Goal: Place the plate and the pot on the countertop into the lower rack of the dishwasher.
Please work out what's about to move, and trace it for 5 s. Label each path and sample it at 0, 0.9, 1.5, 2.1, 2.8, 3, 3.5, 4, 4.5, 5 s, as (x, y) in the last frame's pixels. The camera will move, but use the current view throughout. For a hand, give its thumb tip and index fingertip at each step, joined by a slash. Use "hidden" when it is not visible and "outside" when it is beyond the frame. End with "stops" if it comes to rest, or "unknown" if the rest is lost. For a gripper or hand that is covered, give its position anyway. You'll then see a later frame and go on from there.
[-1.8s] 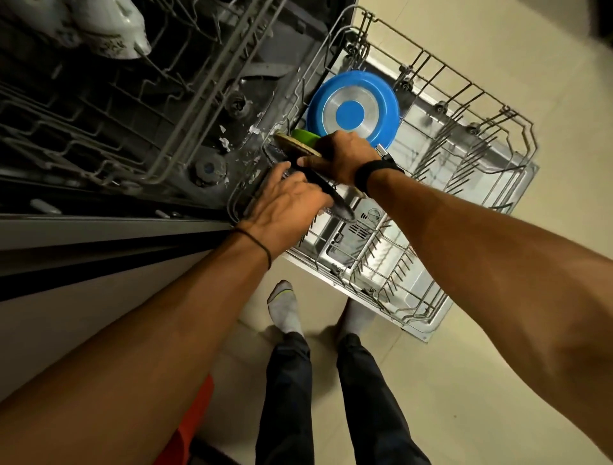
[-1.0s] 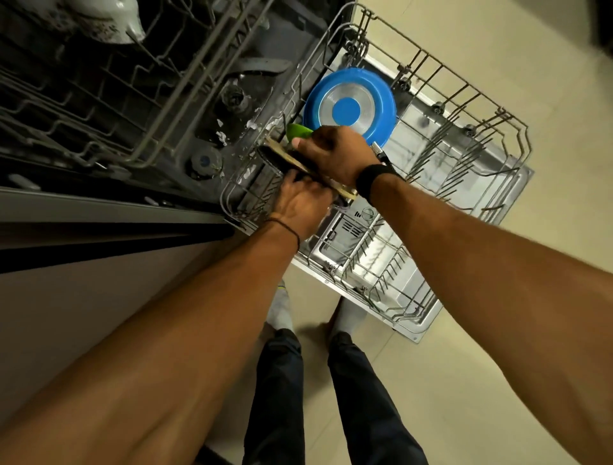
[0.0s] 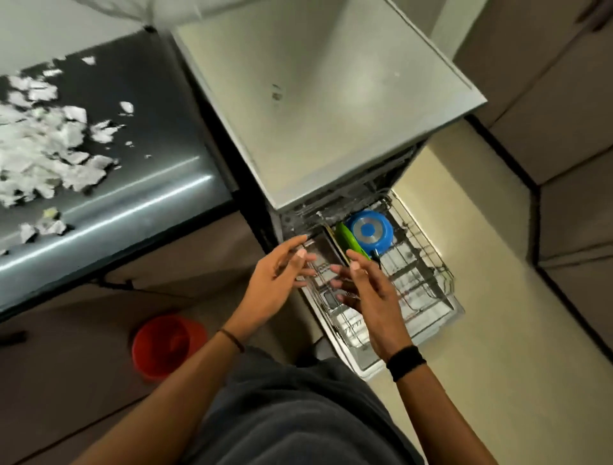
gray speckled plate: hidden outside outside outside outside outside (177, 231) (352, 279) (322, 253) (325, 248)
white plate: hidden outside outside outside outside outside (105, 257) (302, 276) (299, 258) (308, 253)
left hand: (301, 254)/(306, 238) outside outside outside outside outside (128, 284)/(152, 263) (284, 278)/(303, 280) (287, 261)/(300, 262) (300, 258)/(309, 259)
right hand: (355, 267)/(348, 253) outside outside outside outside outside (202, 269)/(200, 234) (354, 305)/(359, 278) (326, 268)/(327, 252) (328, 252)/(330, 244)

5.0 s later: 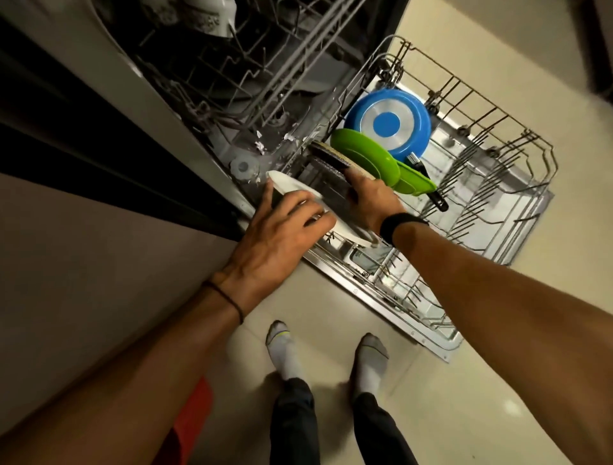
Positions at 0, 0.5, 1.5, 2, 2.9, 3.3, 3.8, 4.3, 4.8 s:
gray speckled plate: (337, 184) (344, 170) (350, 186) stops
white plate: (321, 209) (332, 190) (344, 194) stops
left hand: (304, 229)/(323, 220) (313, 211)/(333, 203) unknown
right hand: (347, 190)/(342, 172) (351, 178)/(352, 169) unknown

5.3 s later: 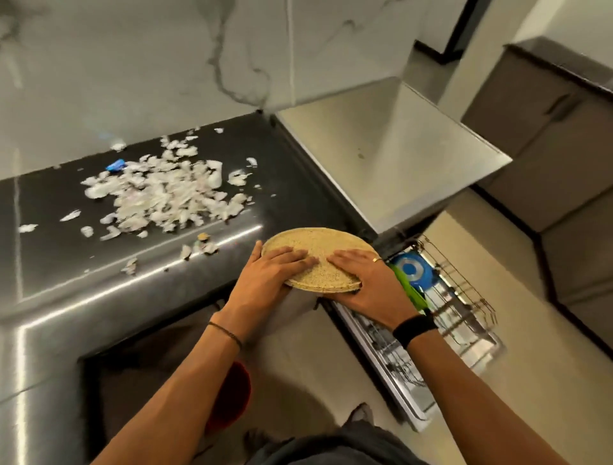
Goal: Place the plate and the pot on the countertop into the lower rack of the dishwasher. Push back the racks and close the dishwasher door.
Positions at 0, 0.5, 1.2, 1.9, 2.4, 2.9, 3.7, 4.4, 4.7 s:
tan plate: (320, 259) (434, 304) (376, 298) (372, 287) (376, 293) stops
left hand: (297, 275)/(316, 255) (445, 310)/(423, 297) (372, 296)/(371, 290) (369, 280)/(369, 270) (387, 289)/(386, 278) (443, 305)/(443, 295) outside outside outside
right hand: (325, 292)/(328, 258) (442, 318)/(439, 306) (377, 303)/(380, 302) (373, 281)/(376, 292) (401, 293)/(398, 294) (485, 324)/(478, 315) outside outside outside

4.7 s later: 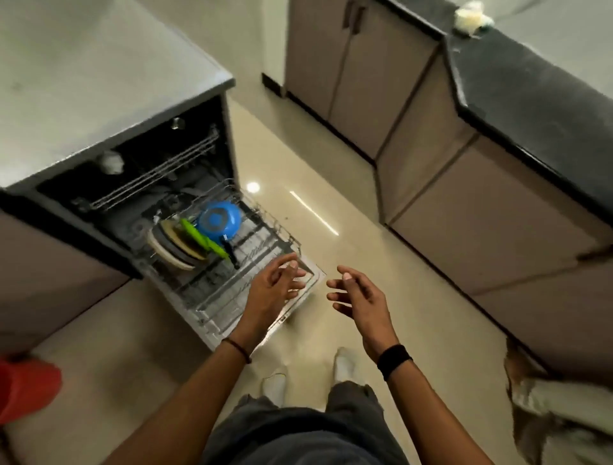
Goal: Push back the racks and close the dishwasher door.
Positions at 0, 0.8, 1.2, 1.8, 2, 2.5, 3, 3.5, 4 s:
lower wire dishwasher rack: (220, 257) (220, 257) (237, 269) (210, 240) (188, 216) (165, 193) (162, 189) (171, 199) (171, 199)
left hand: (293, 265)/(298, 257) (256, 274)/(256, 273) (255, 294)/(261, 293) (225, 263)/(232, 262) (204, 240)/(211, 241) (173, 206)/(176, 213) (164, 199)/(163, 207) (196, 238)/(204, 240) (265, 324)/(274, 319)
right hand: (346, 277)/(335, 270) (281, 262)/(276, 266) (269, 281)/(267, 286) (240, 252)/(238, 257) (218, 233)/(216, 235) (191, 203)/(188, 206) (183, 197)/(180, 200) (215, 219)/(211, 229) (286, 301)/(282, 307)

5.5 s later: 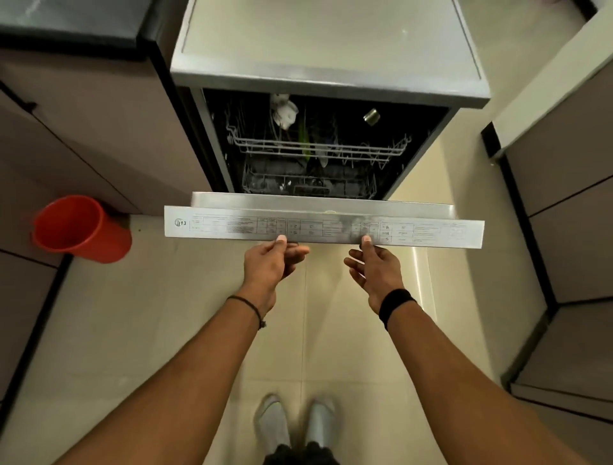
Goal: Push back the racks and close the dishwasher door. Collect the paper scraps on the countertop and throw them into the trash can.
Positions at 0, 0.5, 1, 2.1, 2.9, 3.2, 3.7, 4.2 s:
steel dishwasher door: (323, 221) (326, 157) (325, 161) (328, 173) stops
left hand: (284, 235)/(301, 246) (286, 134)/(300, 144) (294, 57)/(305, 104) (217, 126)/(209, 54) (210, 105)/(209, 59) (221, 127)/(210, 57) (229, 114)/(198, 51) (89, 67)/(85, 43)
right hand: (366, 235)/(359, 246) (375, 137)/(363, 148) (375, 62)/(365, 106) (277, 135)/(271, 62) (276, 137)/(273, 64) (274, 139)/(271, 63) (265, 87)/(264, 58) (233, 66)/(232, 45)

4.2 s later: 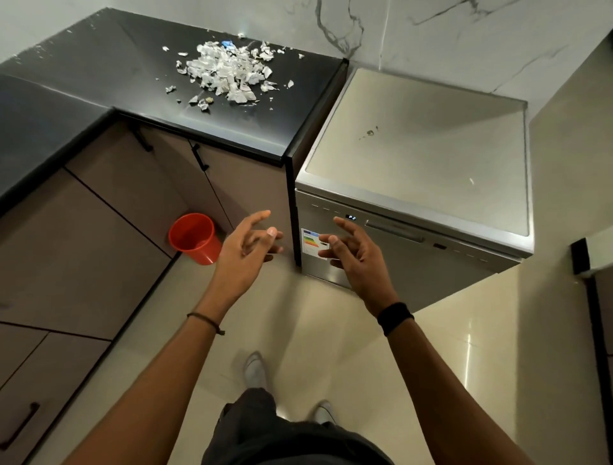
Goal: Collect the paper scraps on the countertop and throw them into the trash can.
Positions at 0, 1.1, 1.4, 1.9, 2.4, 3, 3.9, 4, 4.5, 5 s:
bunch of white paper scraps: (228, 70) (228, 70) (228, 70) (229, 75) (236, 80) (226, 40) (105, 103) (106, 124) (161, 198) (172, 209)
left hand: (271, 232)/(271, 214) (193, 85)/(189, 59) (207, 66)/(201, 42) (210, 71)/(214, 45) (218, 71)/(227, 61) (200, 31)/(210, 24) (86, 109)/(93, 96) (91, 127)/(96, 117) (157, 203)/(157, 200) (173, 213)/(167, 205)
right hand: (333, 239)/(336, 220) (201, 86)/(215, 62) (217, 69)/(230, 45) (218, 72)/(232, 49) (237, 70)/(230, 65) (226, 29)/(230, 21) (104, 93)/(103, 89) (106, 114)/(106, 110) (157, 191)/(161, 188) (173, 206)/(174, 197)

